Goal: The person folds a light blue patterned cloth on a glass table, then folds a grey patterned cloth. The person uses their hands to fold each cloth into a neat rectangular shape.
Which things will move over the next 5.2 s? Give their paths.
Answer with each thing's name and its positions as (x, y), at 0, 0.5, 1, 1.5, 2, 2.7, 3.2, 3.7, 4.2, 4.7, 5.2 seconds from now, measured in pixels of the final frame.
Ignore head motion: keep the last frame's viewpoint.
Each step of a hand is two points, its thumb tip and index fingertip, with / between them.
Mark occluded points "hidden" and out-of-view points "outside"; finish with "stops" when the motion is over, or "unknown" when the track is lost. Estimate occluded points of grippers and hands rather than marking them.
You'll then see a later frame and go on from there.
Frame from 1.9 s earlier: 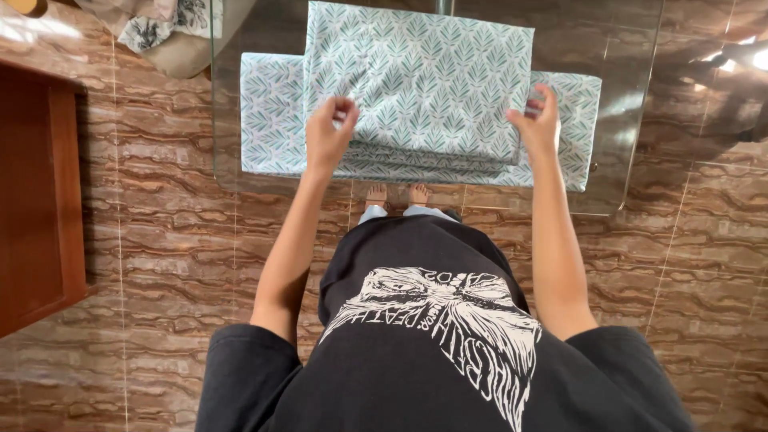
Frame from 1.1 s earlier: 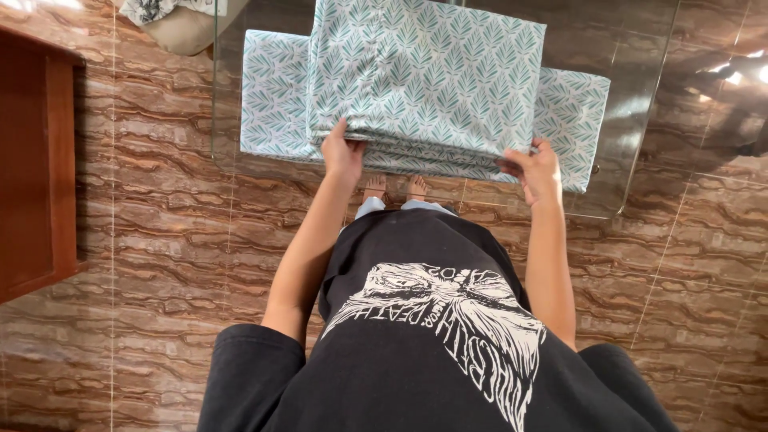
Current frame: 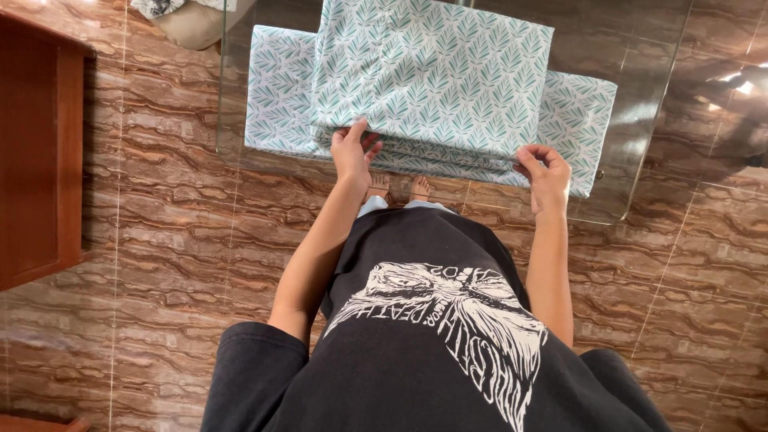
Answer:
small light blue leaf-patterned cloth: (431, 79) (428, 79) (430, 78) (422, 83) (392, 97) (362, 93) outside (455, 5) (436, 54) (403, 52) (399, 62)
left hand: (362, 120)/(360, 128) (442, 137)/(451, 158) (360, 116)/(364, 118) (369, 142)/(372, 149) (408, 147)/(402, 148) (403, 161)/(398, 171) (347, 96)/(316, 74) (396, 32)/outside (372, 152)/(363, 120) (384, 103)/(366, 95) (370, 100)/(353, 94)
right hand: (521, 151)/(523, 150) (523, 147)/(541, 137) (514, 157)/(522, 134) (507, 166)/(520, 145) (472, 56)/(473, 42) (402, 37)/(418, 49) outside (600, 60)/(606, 57) (503, 185)/(505, 182) (501, 126)/(497, 136) (483, 114)/(499, 117)

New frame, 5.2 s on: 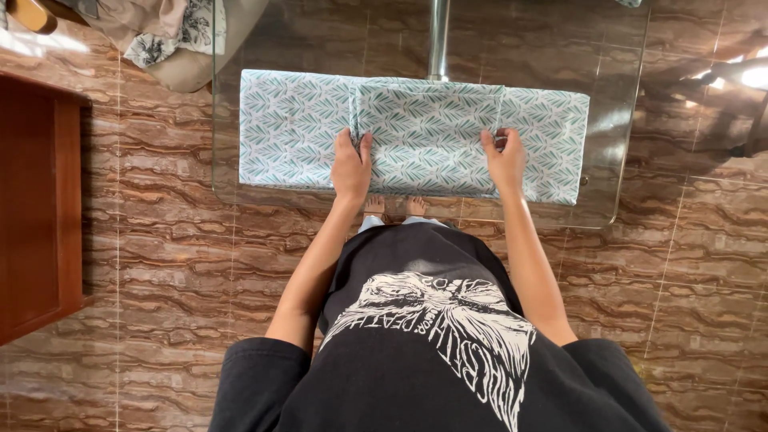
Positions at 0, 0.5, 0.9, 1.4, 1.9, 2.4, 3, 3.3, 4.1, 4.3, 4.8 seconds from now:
small light blue leaf-patterned cloth: (427, 137) (422, 137) (446, 131) (499, 147) (494, 142) (502, 130) stops
left hand: (368, 136)/(348, 130) (377, 122)/(356, 127) (376, 113)/(369, 130) (416, 125)/(411, 120) (414, 131)/(398, 119) (430, 132)/(418, 104) (426, 90)/(408, 62) outside outside outside (405, 0)/outside
right hand: (480, 135)/(495, 135) (481, 122)/(476, 129) (497, 127)/(496, 116) (538, 134)/(540, 123) (544, 125)/(541, 133) (499, 128)/(520, 107) (479, 90)/(502, 61) (499, 20)/outside outside outside (480, 64)/(551, 36)

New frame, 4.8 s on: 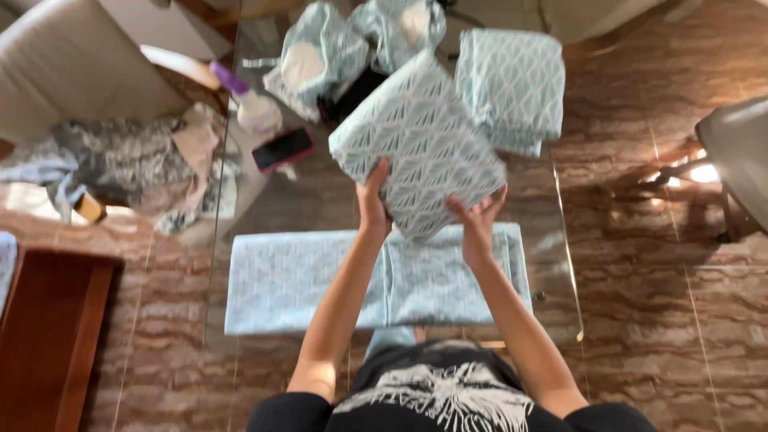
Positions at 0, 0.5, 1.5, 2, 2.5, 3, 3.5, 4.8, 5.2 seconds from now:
long light blue leaf-patterned cloth: (374, 280) (374, 280) (374, 280) (374, 280) (374, 280) (377, 258) (348, 273) (422, 275) (421, 280)
thick folded light blue patterned cloth: (420, 144) (427, 201) (425, 228) (428, 239) (412, 263) (412, 263) (412, 263) hidden hidden
left hand: (384, 165)/(375, 151) (361, 183)/(375, 162) (398, 246)/(378, 212) (427, 252)/(425, 225) (366, 245)/(354, 221) (243, 279)/(214, 286) (254, 283)/(259, 267) (487, 330)/(482, 280) (467, 305)/(462, 268)
right hand: (448, 202)/(501, 181) (506, 216)/(489, 204) (463, 238)/(497, 210) (432, 254)/(440, 224) (421, 243)/(439, 212) (260, 302)/(268, 269) (245, 262)/(279, 250) (482, 263)/(487, 269) (489, 266)/(495, 275)

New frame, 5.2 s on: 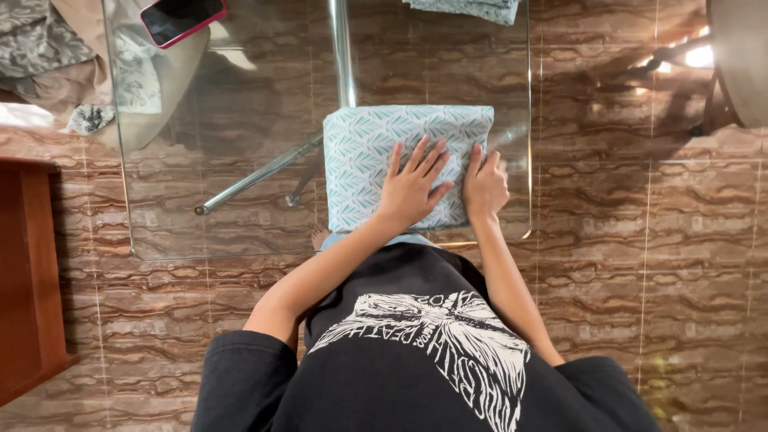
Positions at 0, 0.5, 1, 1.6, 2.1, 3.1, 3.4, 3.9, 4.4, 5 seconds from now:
long light blue leaf-patterned cloth: (406, 168) (404, 171) (392, 159) (385, 108) (373, 100) (369, 8) (351, 17) hidden hidden hidden
left hand: (454, 190)/(450, 152) (446, 192)/(444, 155) (393, 156)/(372, 123) (419, 138)/(421, 103) (370, 157)/(335, 126) (354, 95)/(325, 63) (269, 196)/(237, 176) (112, 383)/(90, 381) (18, 373)/(5, 363) outside
right hand: (478, 148)/(485, 158) (475, 152)/(471, 171) (462, 140)/(472, 146) (453, 130)/(443, 141) (399, 167)/(382, 168) (394, 92)/(378, 110) (296, 152)/(292, 155) (126, 322)/(131, 334) (15, 302)/(19, 314) outside

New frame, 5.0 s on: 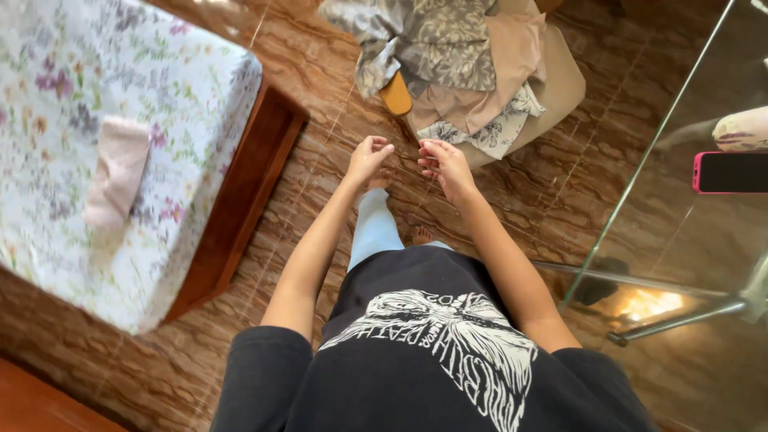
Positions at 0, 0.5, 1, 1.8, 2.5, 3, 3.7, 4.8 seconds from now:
grey floral-patterned cloth: (420, 38) (444, 64) (563, 127) (643, 415) outside (686, 387) (731, 407) (675, 303)
left hand: (392, 146)/(385, 140) (388, 143)/(371, 145) (617, 267)/(610, 247) (661, 425)/outside outside outside (631, 417)/(632, 403) (602, 240)/(619, 213)
right hand: (429, 144)/(421, 143) (452, 184)/(445, 183) (572, 258)/(628, 248) outside outside outside outside outside

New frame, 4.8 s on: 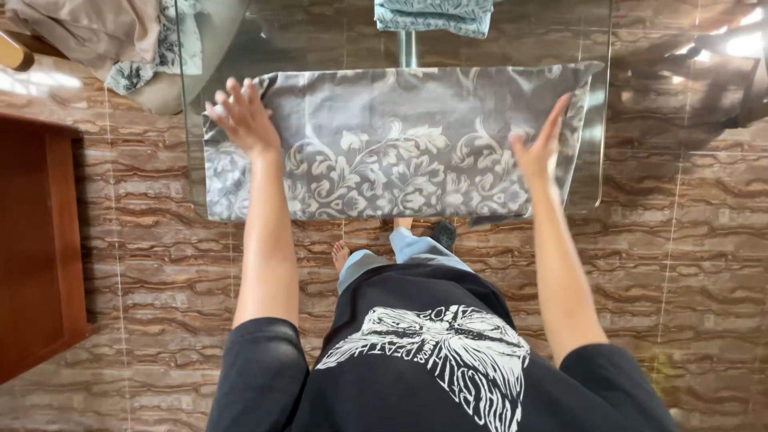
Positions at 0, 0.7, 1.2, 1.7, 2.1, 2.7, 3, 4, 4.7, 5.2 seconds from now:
grey floral-patterned cloth: (402, 144) (380, 132) (370, 117) (364, 117) (373, 120) (372, 113) (367, 96) (395, 129) (397, 154) (420, 179)
left hand: (269, 117)/(244, 81) (297, 97)/(267, 78) (329, 156)/(298, 139) (347, 173)/(340, 142) (346, 163)/(318, 149) (346, 137)/(316, 85) (331, 109)/(295, 85) (291, 173)/(289, 174) (223, 153)/(216, 145) (193, 156)/(163, 155)
right hand: (509, 133)/(566, 94) (458, 119)/(478, 96) (467, 130)/(492, 112) (405, 124)/(407, 96) (441, 169)/(455, 150) (430, 131)/(443, 104) (455, 107)/(463, 81) (502, 168)/(503, 165) (546, 182)/(559, 155) (648, 182)/(688, 180)

